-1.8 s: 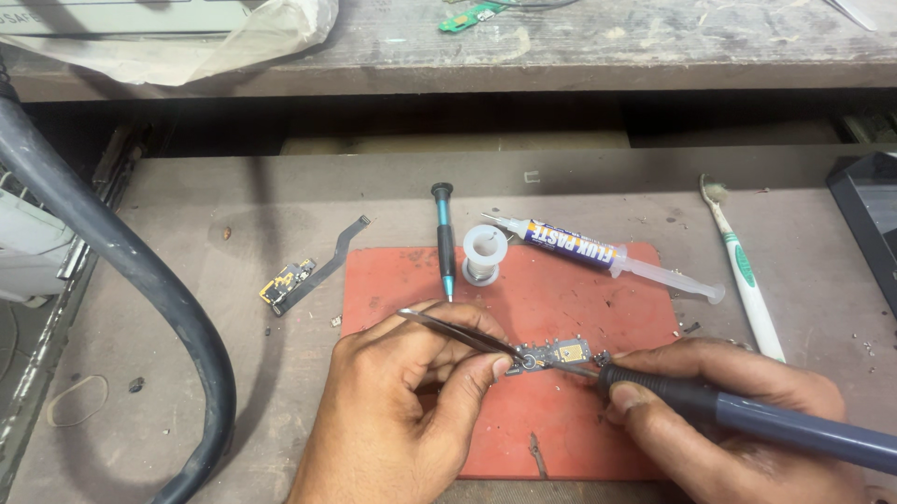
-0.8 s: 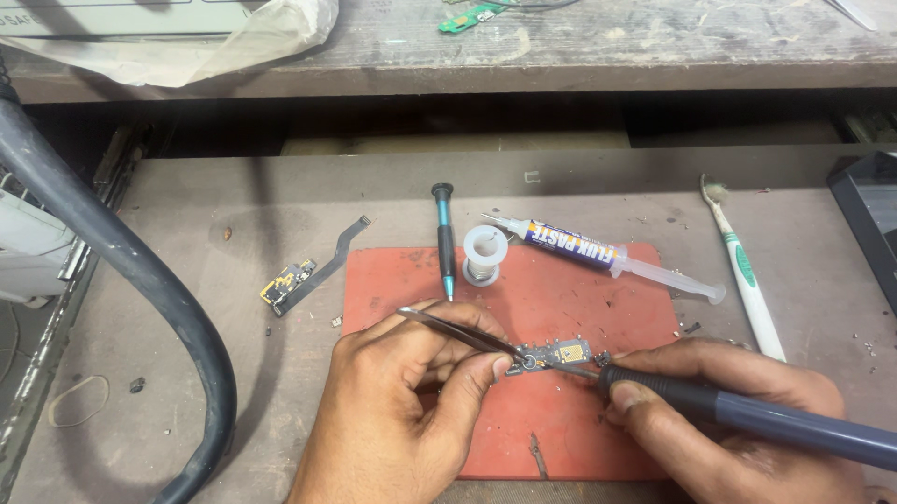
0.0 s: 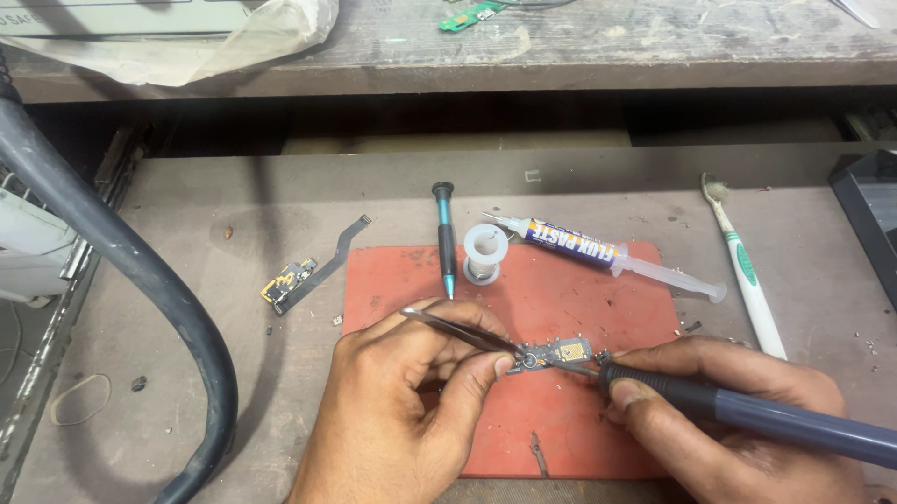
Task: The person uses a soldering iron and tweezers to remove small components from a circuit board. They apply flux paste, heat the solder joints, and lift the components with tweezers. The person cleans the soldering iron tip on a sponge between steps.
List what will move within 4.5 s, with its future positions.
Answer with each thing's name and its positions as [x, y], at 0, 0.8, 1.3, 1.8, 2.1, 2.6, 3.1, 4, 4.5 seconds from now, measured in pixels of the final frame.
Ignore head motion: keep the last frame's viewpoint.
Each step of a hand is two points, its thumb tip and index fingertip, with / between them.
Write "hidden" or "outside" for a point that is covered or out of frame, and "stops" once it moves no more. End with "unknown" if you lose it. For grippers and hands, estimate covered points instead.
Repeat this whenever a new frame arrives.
metal tweezers: [460, 330] [506, 440] [533, 394] [522, 444] [520, 447] [538, 380] stops
left hand: [496, 357]/[499, 347] [509, 408]/[534, 386] [521, 439]/[530, 415] [518, 437]/[527, 408] [516, 434]/[528, 404] [529, 430]/[532, 411] [528, 435]/[518, 427] [529, 429]/[532, 405] [525, 434]/[527, 407]

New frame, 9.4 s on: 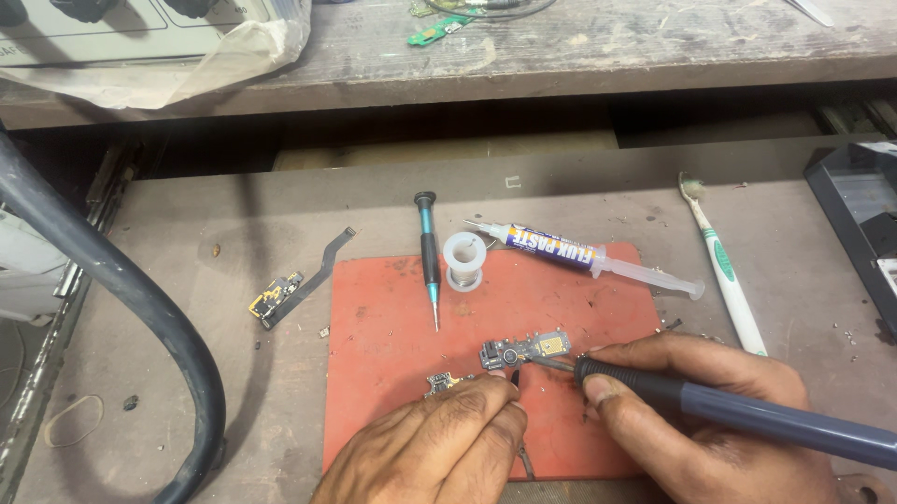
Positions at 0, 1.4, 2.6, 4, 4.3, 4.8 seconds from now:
metal tweezers: [514, 381] [469, 407] [480, 327] stops
left hand: [502, 444]/[506, 409] [492, 396]/[487, 363] [497, 352]/[495, 340] stops

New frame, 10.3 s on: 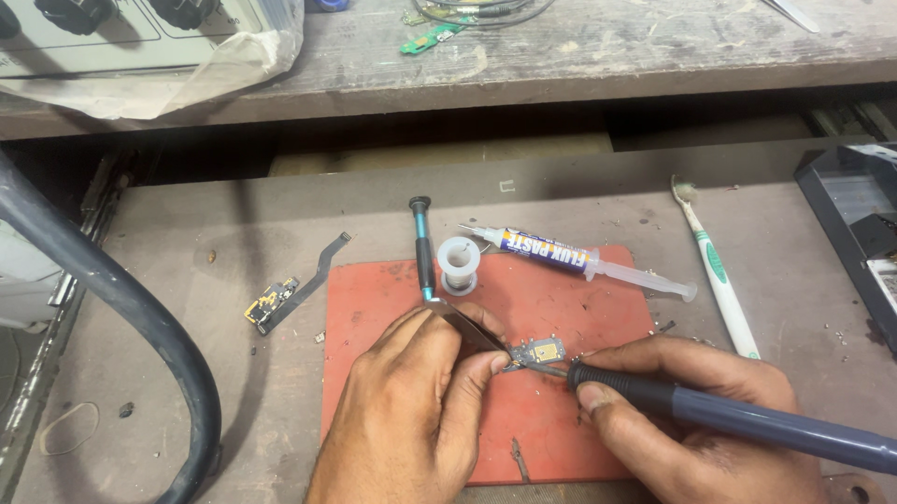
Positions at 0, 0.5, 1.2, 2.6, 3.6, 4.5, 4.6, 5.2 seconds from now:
blue-handled soldering iron: [699, 409] [699, 410] [700, 409] [782, 422] outside outside outside outside
metal tweezers: [471, 328] [471, 327] [469, 326] [597, 302] stops
left hand: [489, 354]/[484, 350] [486, 356]/[488, 347] [487, 355]/[485, 348] [507, 329]/[536, 298] outside outside outside outside
right hand: [599, 405]/[601, 372] [599, 405]/[602, 375] [597, 405]/[599, 372] [668, 409]/[667, 381] outside outside outside outside

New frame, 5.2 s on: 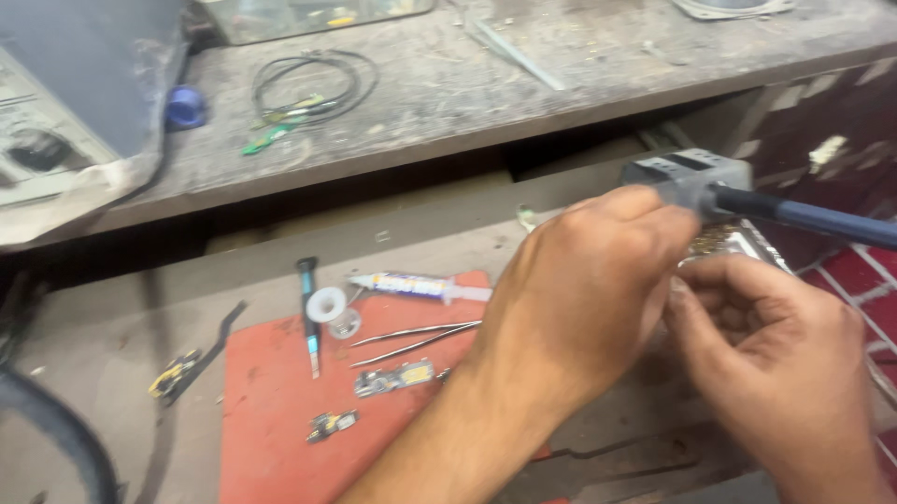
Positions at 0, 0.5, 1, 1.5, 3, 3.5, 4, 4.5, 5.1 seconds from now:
metal tweezers: [418, 337] [418, 337] [410, 351] [429, 343] [574, 357] [564, 346] [546, 354] [551, 355] [552, 361]
long dark circuit board with gold pad: [394, 378] [394, 378] [394, 378] [404, 385] [399, 366] [406, 379] [417, 386] [423, 385] [426, 389]
left hand: [659, 257]/[661, 257] [370, 350]/[396, 319] [356, 387]/[376, 361] [363, 399]/[379, 379] [392, 393]/[406, 323] [388, 391]/[392, 351] [391, 398]/[403, 365] [397, 400]/[408, 366] [399, 399]/[408, 369]
right hand: [676, 295]/[679, 280] [425, 344]/[417, 317] [416, 359]/[411, 344] [445, 360]/[443, 340] [560, 358]/[555, 339] [532, 361]/[532, 344] [506, 367]/[513, 371] [512, 370]/[520, 367] [504, 376]/[511, 375]

